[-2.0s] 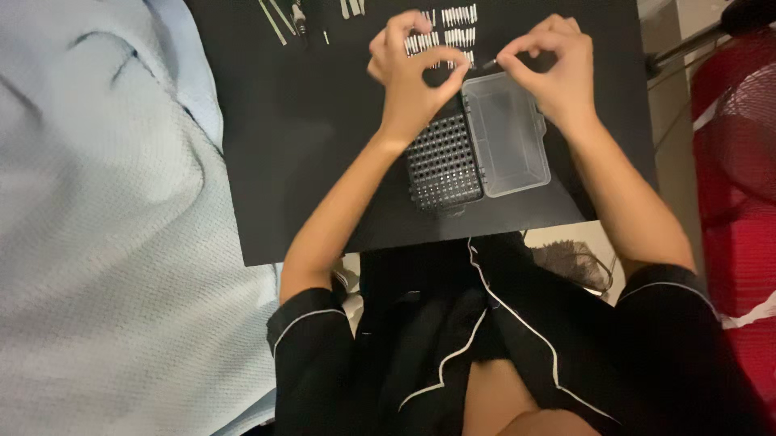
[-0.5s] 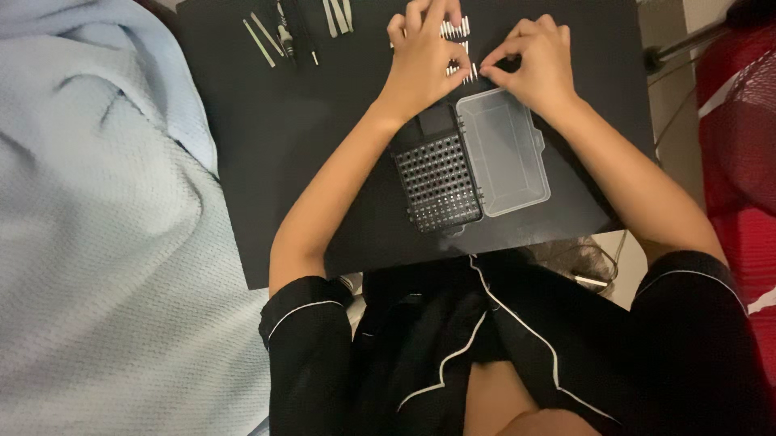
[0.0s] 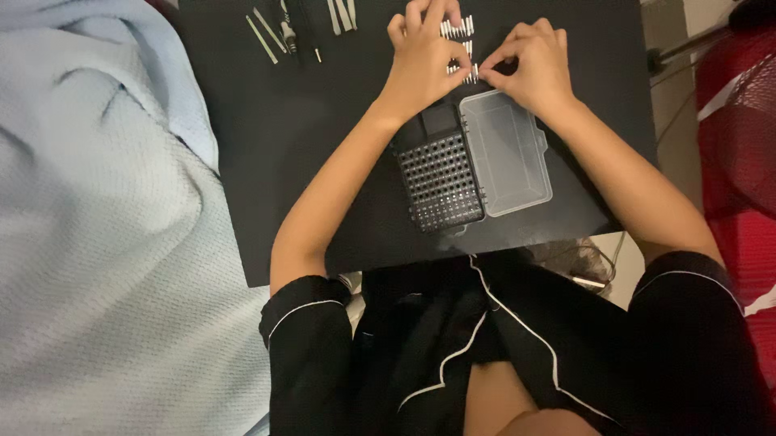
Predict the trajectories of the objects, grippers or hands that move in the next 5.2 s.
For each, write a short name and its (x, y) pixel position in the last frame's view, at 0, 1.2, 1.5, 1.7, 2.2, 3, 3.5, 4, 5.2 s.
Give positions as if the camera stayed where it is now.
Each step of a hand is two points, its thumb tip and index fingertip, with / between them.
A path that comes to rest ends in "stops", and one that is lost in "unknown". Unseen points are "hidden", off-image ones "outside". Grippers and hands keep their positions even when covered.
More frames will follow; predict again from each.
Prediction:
silver screwdriver bit: hidden hidden hidden hidden (418, 198) (417, 165) (431, 159) (435, 160) (480, 33)
silver screwdriver bit: hidden hidden hidden hidden (420, 198) (446, 160) (458, 151) (456, 156) (500, 35)
left hand: (469, 72)/(460, 71) (412, 207)/(408, 203) (411, 205)/(407, 203) (411, 204)/(407, 204) (412, 203)/(408, 203) (413, 176)/(406, 172) (419, 165)/(414, 160) (424, 166)/(419, 160) (476, 29)/(473, 23)
right hand: (487, 76)/(489, 71) (427, 205)/(425, 196) (425, 205)/(425, 195) (425, 205)/(424, 195) (426, 205)/(426, 196) (455, 161)/(456, 152) (468, 149)/(470, 143) (468, 156)/(469, 147) (512, 37)/(514, 29)

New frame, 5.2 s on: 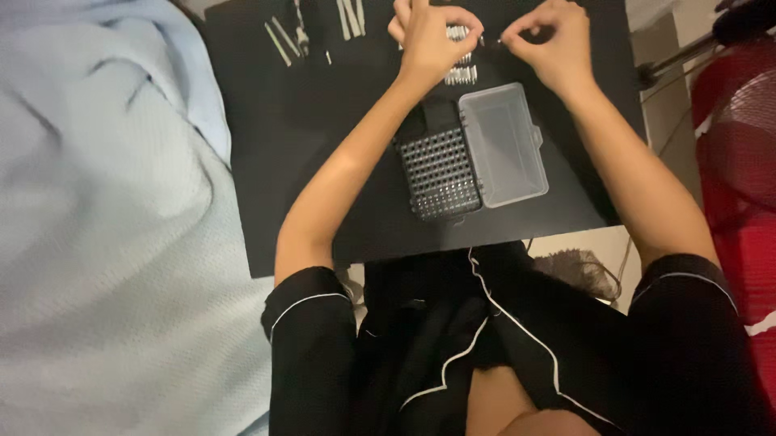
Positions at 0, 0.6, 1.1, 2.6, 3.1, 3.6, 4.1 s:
silver screwdriver bit: (500, 41) (495, 35) (491, 30) (482, 41) stops
left hand: (477, 35)/(474, 29) (480, 29)/(479, 24) (485, 32)/(481, 30) (449, 56)/(444, 54) (421, 192)/(416, 184) (427, 205)/(422, 200) (428, 205)/(423, 200)
right hand: (511, 43)/(513, 35) (499, 30)/(501, 24) (499, 37)/(502, 32) (505, 65)/(508, 60) (451, 188)/(448, 177) (442, 200)/(439, 193) (441, 202)/(439, 192)

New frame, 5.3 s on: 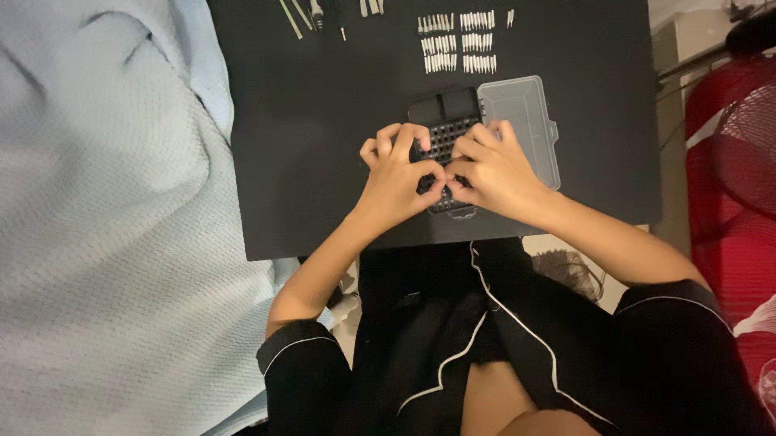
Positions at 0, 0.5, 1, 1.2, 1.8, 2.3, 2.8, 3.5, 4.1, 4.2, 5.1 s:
silver screwdriver bit: (445, 179) (442, 174) (453, 149) (452, 146) (450, 144) (472, 100) hidden hidden (509, 6) (511, 6) (509, 18)
silver screwdriver bit: (449, 179) (457, 171) (474, 147) (474, 142) (476, 143) (503, 99) (524, 11) (519, 7) (516, 4) (516, 6) (513, 17)
left hand: (440, 190)/(436, 184) (440, 185)/(434, 181) (444, 158)/(438, 152) (442, 152)/(436, 146) (440, 150)/(436, 141) (464, 105)/(457, 98) outside outside (506, 5)/outside (507, 3)/(510, 0) (477, 68)/(473, 59)
right hand: (453, 190)/(454, 176) (465, 181)/(464, 169) (484, 147)/(488, 139) (488, 142)/(491, 132) (488, 143)/(491, 133) (514, 103)/(518, 94) (535, 12)/(540, 6) outside (523, 16)/(529, 7) (521, 18)/(527, 8) (508, 83)/(512, 74)

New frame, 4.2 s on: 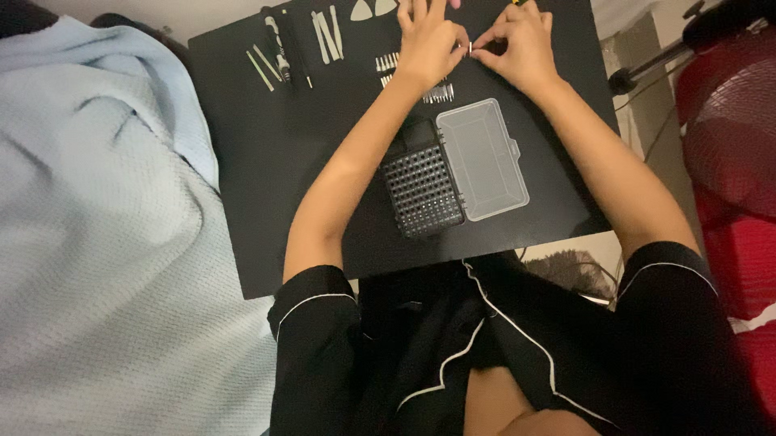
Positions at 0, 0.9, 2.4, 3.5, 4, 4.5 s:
silver screwdriver bit: hidden hidden (431, 207) (425, 181) (424, 182) (432, 175)
silver screwdriver bit: hidden hidden (431, 208) (441, 176) (440, 177) (447, 170)
left hand: (463, 49)/(464, 46) (434, 111)/(428, 104) (423, 219)/(417, 218) (412, 190)/(406, 181) (411, 191)/(406, 181) (419, 182)/(413, 174)
right hand: (479, 58)/(482, 49) (469, 119)/(471, 110) (437, 215)/(436, 206) (449, 173)/(449, 167) (449, 177)/(448, 169) (456, 173)/(455, 165)

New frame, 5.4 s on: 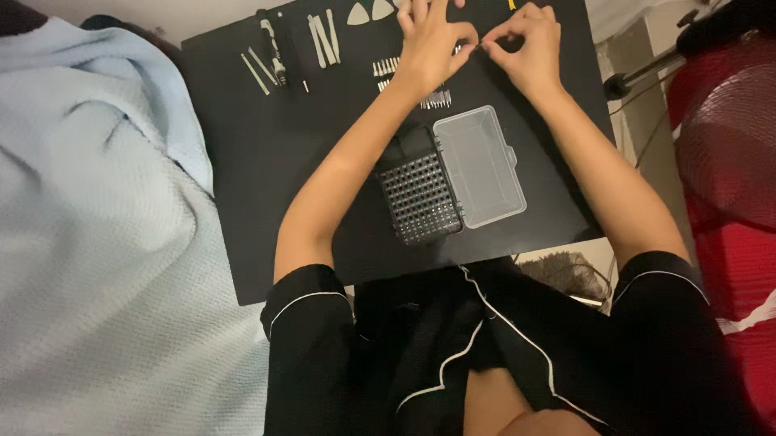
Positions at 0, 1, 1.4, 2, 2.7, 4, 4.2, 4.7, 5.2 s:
silver screwdriver bit: (481, 45) (473, 50) (476, 52) (468, 58) stops
silver screwdriver bit: hidden hidden hidden hidden hidden (431, 203) (432, 203) (407, 174) (405, 174)
silver screwdriver bit: hidden hidden hidden hidden hidden (435, 201) (435, 201) (434, 168) (436, 161)
left hand: (471, 49)/(471, 45) (472, 52)/(470, 47) (474, 56)/(472, 48) (449, 90)/(445, 79) (423, 217)/(419, 210) (431, 214)/(423, 210) (430, 212)/(422, 209) (405, 183)/(397, 179) (398, 179)/(394, 172)
right hand: (491, 48)/(492, 41) (486, 57)/(489, 47) (485, 54)/(486, 46) (479, 93)/(479, 81) (442, 216)/(438, 206) (442, 208)/(440, 197) (442, 207)/(440, 196) (443, 170)/(443, 163) (445, 158)/(445, 154)

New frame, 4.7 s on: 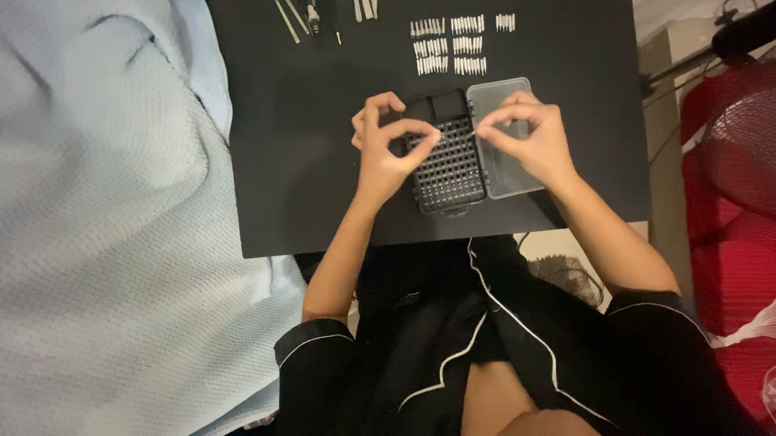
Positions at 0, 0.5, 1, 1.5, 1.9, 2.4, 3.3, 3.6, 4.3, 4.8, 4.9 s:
silver screwdriver bit: (443, 136) (441, 135) (446, 137) (450, 138) (472, 112) hidden hidden (524, 13) (519, 16) (520, 24) (520, 24)
silver screwdriver bit: (470, 133) (474, 126) (471, 133) (471, 135) (490, 112) (540, 16) (529, 9) (531, 13) (525, 16) (525, 23) (525, 23)
left hand: (439, 145)/(431, 140) (433, 139)/(429, 132) (439, 142)/(435, 133) (444, 143)/(436, 135) (471, 118)/(463, 109) (531, 17)/(529, 11) (523, 10)/(523, 4) (523, 14)/(524, 10) (521, 11)/(522, 3) (461, 49)/(451, 42) (448, 88)/(437, 84)
right hand: (480, 136)/(481, 129) (484, 124)/(484, 120) (483, 129)/(481, 125) (483, 133)/(484, 130) (498, 110)/(501, 107) (547, 17)/(553, 8) (534, 11)/(539, 3) (533, 21)/(538, 11) (533, 23)/(538, 16) (533, 29)/(537, 27) (531, 44)/(535, 44)

